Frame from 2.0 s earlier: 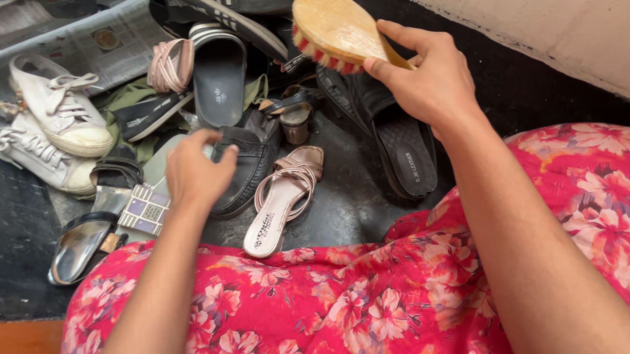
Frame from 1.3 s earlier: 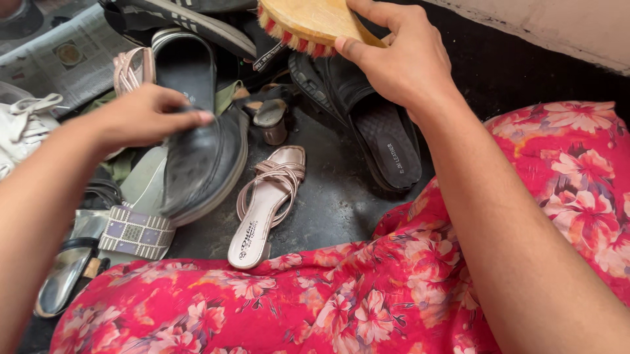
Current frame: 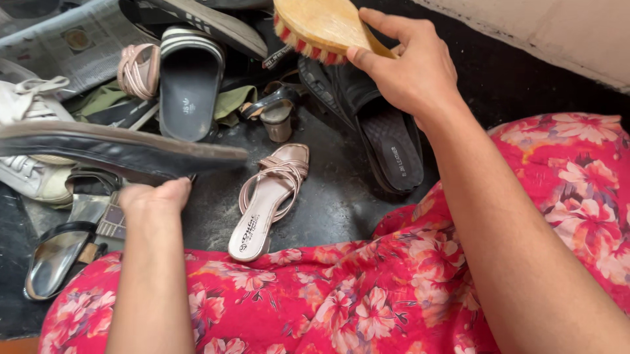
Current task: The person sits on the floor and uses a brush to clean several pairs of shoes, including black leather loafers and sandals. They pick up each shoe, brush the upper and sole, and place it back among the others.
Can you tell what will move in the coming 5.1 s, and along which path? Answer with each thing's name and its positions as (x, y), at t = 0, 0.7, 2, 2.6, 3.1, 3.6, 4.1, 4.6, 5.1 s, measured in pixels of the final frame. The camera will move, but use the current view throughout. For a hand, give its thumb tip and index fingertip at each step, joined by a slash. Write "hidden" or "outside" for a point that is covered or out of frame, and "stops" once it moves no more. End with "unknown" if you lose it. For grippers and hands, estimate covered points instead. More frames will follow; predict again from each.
wooden shoe brush: (323, 27) (326, 25) (157, 126) (197, 80) (177, 130) (204, 150) (200, 159) (184, 170) (181, 174)
black leather backless loafer: (118, 152) (140, 134) (158, 177) (184, 146) (185, 190) (185, 201) (181, 207) (187, 211) (190, 211)
left hand: (137, 167)/(149, 142) (127, 158)/(129, 143) (10, 195)/(147, 123) (43, 175)/(170, 107) (59, 207)/(168, 139) (62, 216)/(166, 141) (62, 222)/(168, 144) (61, 224)/(174, 148) (65, 221)/(176, 148)
right hand: (353, 54)/(369, 9) (354, 56)/(370, 9) (238, 161)/(188, 131) (256, 140)/(228, 93) (218, 173)/(223, 109) (239, 192)/(253, 148) (228, 204)/(250, 159) (221, 212)/(236, 164) (221, 218)/(233, 169)

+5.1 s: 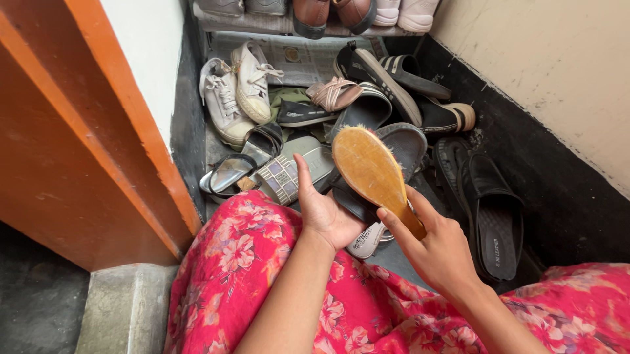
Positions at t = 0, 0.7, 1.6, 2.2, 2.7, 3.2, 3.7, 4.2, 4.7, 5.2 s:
wooden shoe brush: (372, 172) (410, 145) (422, 143) (398, 150) (371, 181) (391, 138) (369, 162) (388, 148) (424, 134) (363, 166)
black leather backless loafer: (354, 199) (366, 183) (362, 171) (349, 169) (388, 140) (354, 169) (347, 190) (351, 172) (364, 162) (382, 127)
left hand: (291, 157)/(368, 154) (288, 154)/(369, 147) (312, 142)/(379, 140) (314, 138)/(378, 139) (298, 150)/(364, 144) (288, 149)/(363, 140) (312, 153)/(362, 144) (325, 154)/(363, 150) (321, 151)/(366, 146) (296, 157)/(357, 147)
right hand: (385, 216)/(402, 190) (412, 196)/(452, 160) (422, 199)/(466, 163) (409, 209)/(443, 169) (393, 226)/(412, 181) (400, 200)/(419, 158) (388, 215)/(421, 163) (397, 212)/(415, 164) (422, 200)/(457, 149) (388, 220)/(391, 174)

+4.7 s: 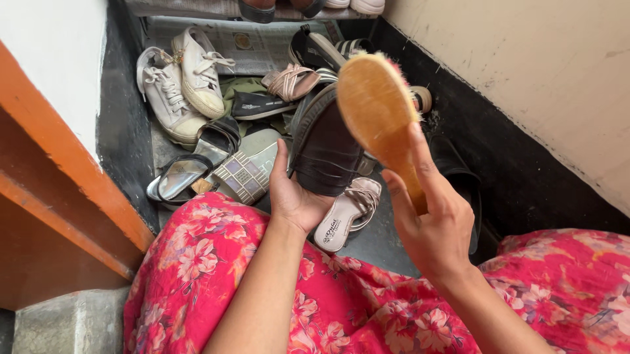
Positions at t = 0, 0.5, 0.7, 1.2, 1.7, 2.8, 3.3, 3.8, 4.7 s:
wooden shoe brush: (380, 113) (322, 151) (374, 104) (300, 171) (343, 145) (335, 178) (352, 147) (404, 122) (353, 170)
black leather backless loafer: (325, 148) (340, 110) (324, 141) (314, 117) (294, 126) (267, 132) (307, 137) (349, 163) (310, 172)
left hand: (279, 139)/(325, 131) (252, 148)/(317, 133) (251, 143)/(321, 129) (237, 155)/(296, 136) (275, 131)/(303, 125) (267, 136)/(282, 131) (245, 140)/(313, 137) (349, 151)/(358, 149) (351, 201)/(346, 187)
right hand: (383, 181)/(413, 126) (353, 205)/(352, 157) (379, 169)/(405, 113) (328, 214)/(321, 170) (352, 192)/(373, 156) (342, 205)/(359, 177) (362, 187)/(376, 156) (409, 167)/(434, 129) (375, 212)/(383, 180)

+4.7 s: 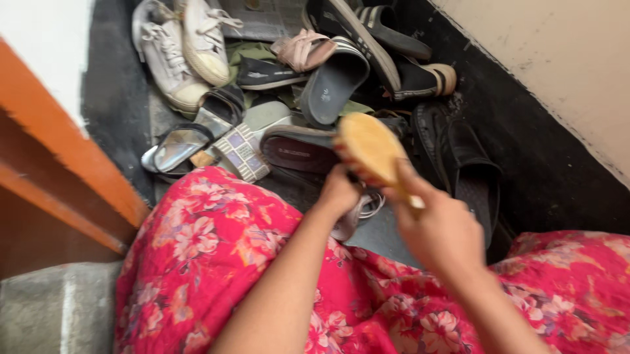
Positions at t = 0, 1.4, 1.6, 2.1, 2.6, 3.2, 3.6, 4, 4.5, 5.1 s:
wooden shoe brush: (372, 152) (288, 133) (321, 139) (431, 171) (434, 165) (426, 179) stops
black leather backless loafer: (320, 149) (344, 154) (350, 151) (341, 156) stops
left hand: (361, 184)/(357, 169) (352, 176)/(353, 166) (354, 177)/(355, 166) (362, 182)/(359, 174) (363, 181)/(358, 175) (360, 181)/(355, 173) (360, 181)/(356, 172) (363, 184)/(356, 172) (364, 187)/(352, 176) (359, 187)/(342, 181)
right hand: (392, 199)/(404, 166) (305, 165)/(308, 132) (341, 174)/(344, 136) (441, 197)/(456, 175) (441, 192)/(457, 173) (416, 199)/(432, 186) (412, 204)/(432, 185) stops

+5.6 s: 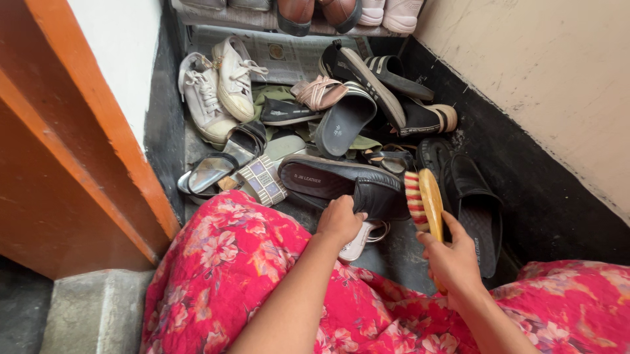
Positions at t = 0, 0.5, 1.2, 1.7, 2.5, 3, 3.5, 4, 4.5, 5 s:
wooden shoe brush: (425, 205) (471, 137) (360, 168) (371, 212) (363, 222) (364, 217) (359, 227) (364, 226) (365, 217) (369, 204)
black leather backless loafer: (348, 186) (378, 135) (308, 121) (279, 127) (272, 137) (290, 105) (316, 128) (333, 135) (313, 131) (327, 117)
left hand: (365, 214)/(351, 210) (383, 156)/(383, 148) (302, 127)/(313, 121) (266, 129)/(275, 120) (256, 132)/(264, 125) (288, 125)/(299, 113) (308, 138)/(325, 136) (334, 147)/(341, 150) (292, 147)/(322, 137) (298, 139)/(334, 127)
right hand: (419, 235)/(442, 210) (457, 179)/(482, 160) (368, 216)/(383, 180) (384, 262)/(395, 218) (372, 261)/(399, 214) (372, 258)/(397, 213) (369, 262)/(393, 219) (370, 257)/(399, 216) (371, 250)/(400, 216) (369, 233)/(387, 199)

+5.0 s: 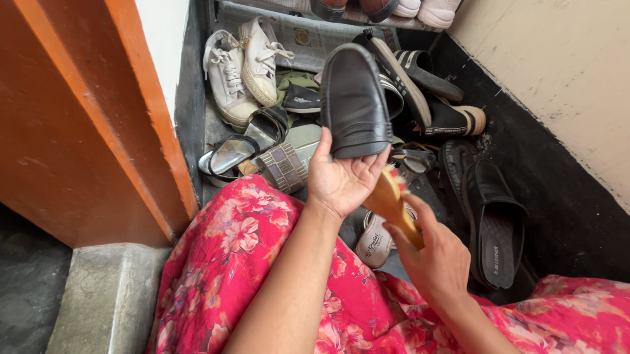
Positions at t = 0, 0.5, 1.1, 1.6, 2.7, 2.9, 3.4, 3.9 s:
wooden shoe brush: (390, 199) (388, 196) (395, 194) (417, 196) (425, 186) (434, 186) (492, 169) (610, 166)
black leather backless loafer: (355, 106) (337, 90) (362, 88) (310, 84) (311, 95) (321, 107) (426, 154) (502, 181)
left hand: (323, 126)/(361, 117) (308, 114)/(341, 104) (327, 111)/(368, 99) (274, 97)/(319, 82) (272, 113)/(313, 99) (274, 114)/(317, 101) (372, 123)/(436, 146) (489, 139)/(501, 166)
right hand: (387, 227)/(408, 195) (402, 229)/(416, 197) (412, 230)/(418, 195) (433, 235)/(449, 205) (435, 230)/(452, 198) (436, 223)/(460, 203) (483, 204)/(481, 207) (589, 195)/(569, 198)

